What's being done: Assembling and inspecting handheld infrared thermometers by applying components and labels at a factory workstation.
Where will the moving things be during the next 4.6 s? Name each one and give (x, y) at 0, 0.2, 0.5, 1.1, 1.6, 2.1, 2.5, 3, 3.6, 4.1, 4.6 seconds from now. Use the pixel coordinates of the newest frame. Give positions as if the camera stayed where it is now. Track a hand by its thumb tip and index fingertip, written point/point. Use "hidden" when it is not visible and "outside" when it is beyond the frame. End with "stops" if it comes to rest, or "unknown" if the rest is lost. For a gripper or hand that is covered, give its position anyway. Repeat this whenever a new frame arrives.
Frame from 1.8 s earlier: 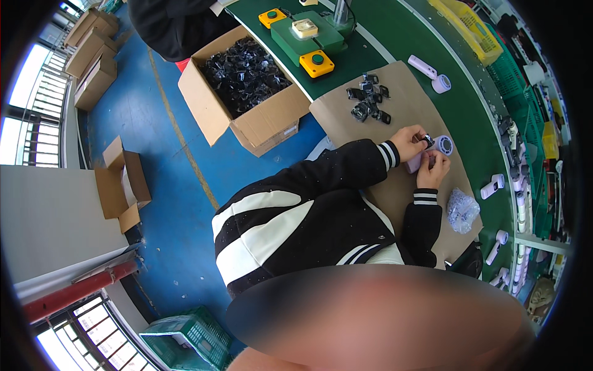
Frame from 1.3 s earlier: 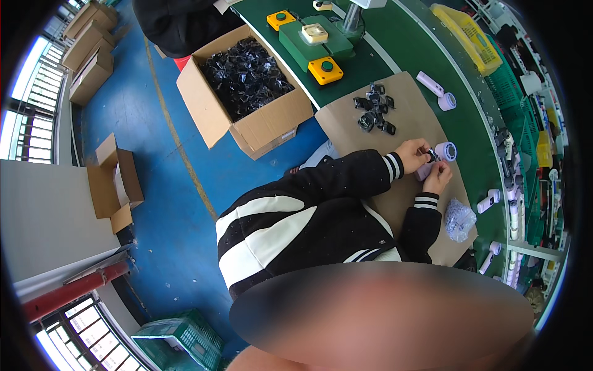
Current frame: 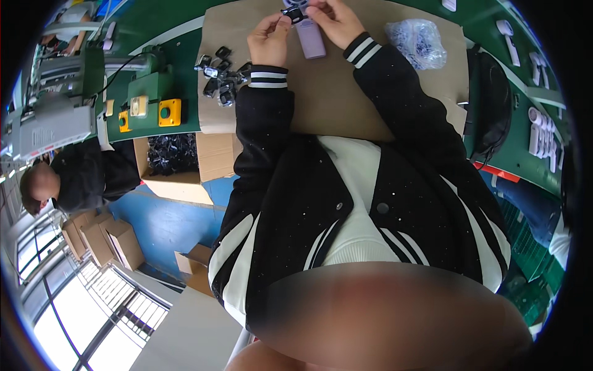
lilac handheld device: (307, 28) (309, 28) (307, 27) (315, 16) (319, 9) (312, 4) outside outside outside stops
lilac handheld device: (205, 5) (205, 5) (205, 5) (205, 5) (205, 5) (205, 5) (205, 5) (205, 5) outside (316, 33) (316, 33)
small black display cover: (295, 15) (305, 18) (300, 16) (313, 8) (315, 5) outside outside hidden hidden hidden hidden
left hand: (284, 21)/(283, 18) (295, 21)/(293, 17) (296, 27)/(287, 21) (311, 19)/(305, 4) (313, 20)/(304, 3) (313, 19)/(306, 8) outside outside outside (230, 49)/(220, 34) (219, 46)/(222, 39)
right hand: (309, 13)/(310, 9) (310, 15)/(312, 12) (309, 18)/(310, 17) (319, 16)/(317, 8) (321, 12)/(320, 3) (317, 15)/(312, 1) (356, 12)/outside (416, 49)/(417, 45) (396, 45)/(398, 40) (413, 30)/(416, 33) (462, 64)/(465, 63)

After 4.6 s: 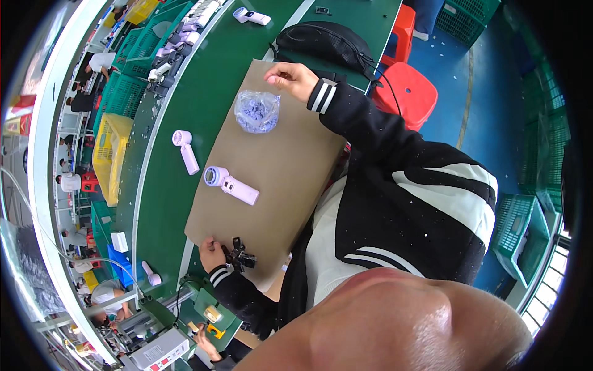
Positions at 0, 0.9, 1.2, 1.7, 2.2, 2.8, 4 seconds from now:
small black display cover: hidden (230, 202) (233, 198) (230, 202) (230, 202) (223, 185) (225, 179)
left hand: (215, 245)/(212, 240) (234, 206)/(224, 200) (239, 200)/(228, 192) (240, 203)/(228, 195) (239, 204)/(229, 197) (229, 186)/(218, 180) (233, 184)/(223, 182)
right hand: (270, 85)/(269, 82) (232, 183)/(225, 184) (235, 179)/(231, 181) (239, 186)/(236, 186) (232, 181)/(226, 177) (232, 181)/(233, 179) (235, 176)/(225, 171)

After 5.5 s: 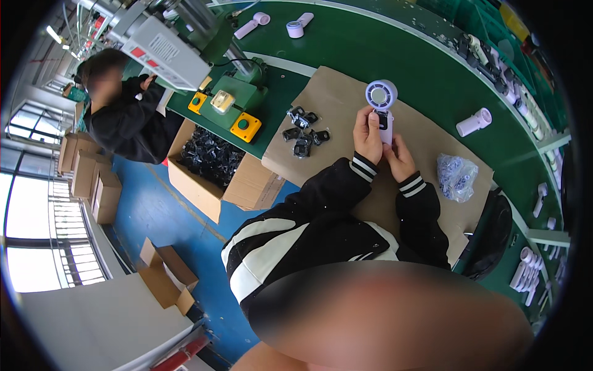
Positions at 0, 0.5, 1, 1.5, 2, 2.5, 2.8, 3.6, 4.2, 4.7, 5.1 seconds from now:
lilac handheld device: (383, 111) (428, 107) (458, 98) stops
lilac handheld device: (299, 25) (299, 25) (299, 25) (299, 25) (299, 25) (299, 25) (299, 25) (346, 30) (354, 57) (354, 136) (354, 136)
small black display cover: (383, 121) (424, 106) (457, 97) stops
left hand: (384, 119)/(386, 110) (413, 154)/(415, 129) (419, 182)/(426, 161) (414, 192)/(421, 176) (408, 183)/(416, 168) (405, 178)/(414, 164) (405, 175)/(413, 163) (350, 37)/(330, 29) (329, 65)/(335, 51) (325, 116)/(336, 102) (325, 132)/(325, 120)
right hand: (390, 142)/(390, 131) (415, 125)/(411, 121) (462, 141)/(463, 125) (478, 177)/(476, 166) (461, 187)/(459, 175) (458, 186)/(458, 174) (463, 175)/(463, 166) (508, 187)/(511, 174) (386, 164)/(382, 162) (387, 153)/(383, 146) (374, 141)/(372, 137)

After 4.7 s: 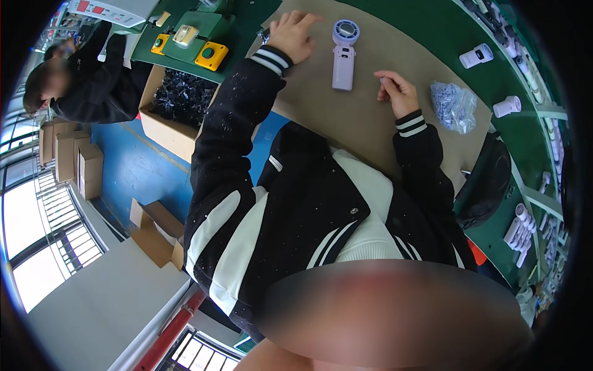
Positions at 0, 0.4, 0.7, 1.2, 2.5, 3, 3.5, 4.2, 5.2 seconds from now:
lilac handheld device: (344, 55) (344, 55) (344, 55) (345, 44) (342, 47) (350, 58) (350, 62) (352, 47) (410, 26)
small black display cover: hidden hidden hidden (345, 49) (333, 44) hidden hidden (355, 44) (410, 32)
left hand: (310, 39)/(323, 24) (309, 56)/(309, 44) (320, 52)/(328, 37) (346, 56)/(352, 35) (336, 48)/(333, 36) (342, 39)/(341, 26) (345, 39)/(342, 26) (351, 49)/(341, 41) (397, 35)/(401, 22)
right hand: (384, 81)/(380, 74) (369, 66)/(367, 62) (358, 65)/(358, 61) (358, 61)/(358, 54) (356, 52)/(360, 44) (366, 41)/(370, 38) (358, 47)/(360, 50) (361, 51)/(362, 46) (412, 42)/(417, 30)

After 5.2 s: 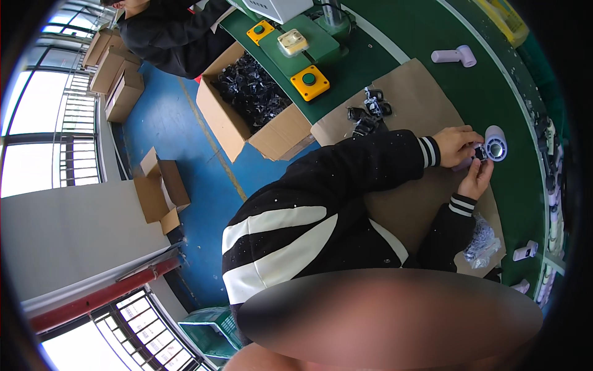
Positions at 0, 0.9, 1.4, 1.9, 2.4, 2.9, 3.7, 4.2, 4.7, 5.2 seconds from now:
lilac handheld device: (484, 150) (489, 152) (483, 126) (511, 143) stops
small black display cover: (480, 152) (484, 133) (485, 122) (512, 140) stops
left hand: (469, 153)/(478, 143) (474, 158)/(474, 151) (464, 151)/(472, 130) (454, 152)/(465, 137) (453, 148)/(462, 133) (512, 165)/(530, 150) unknown
right hand: (476, 160)/(485, 152) (481, 161)/(486, 153) (480, 136)/(473, 136) (473, 132)/(478, 123) (467, 124)/(468, 117) (454, 104)/(452, 99) (450, 117)/(452, 113) stops

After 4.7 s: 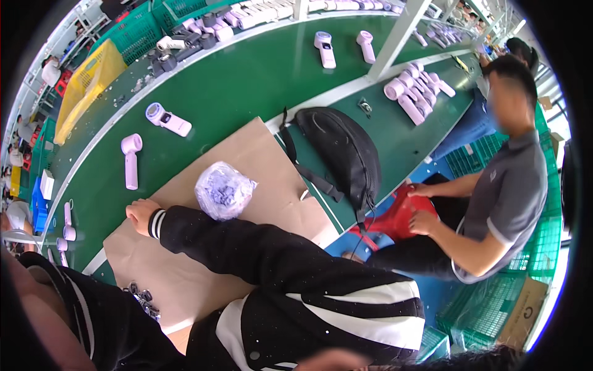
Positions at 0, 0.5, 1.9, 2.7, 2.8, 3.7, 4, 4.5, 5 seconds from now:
lilac handheld device: (69, 223) (69, 223) (69, 223) (74, 203) (74, 216) (179, 252) (163, 241) stops
clear plastic bag of lilac buttons: (224, 191) (224, 191) (224, 191) (224, 191) (224, 191) (224, 191) (228, 194) (256, 161) (362, 132)
left hand: (107, 231)/(42, 178) (92, 271)/(20, 200) (97, 194)/(88, 195) (84, 200)/(81, 203) (83, 215)/(80, 215) (176, 237)/(177, 208) (211, 197)/(203, 191) (231, 150)/(233, 149) (371, 99)/(371, 104)
right hand: (136, 217)/(135, 218) (136, 220)/(135, 221) (241, 166)/(241, 168) (239, 200)/(239, 198) (233, 195)/(232, 193) (247, 183)/(241, 179) (240, 184)/(235, 176) (275, 147)/(271, 145) (382, 130)/(379, 129)

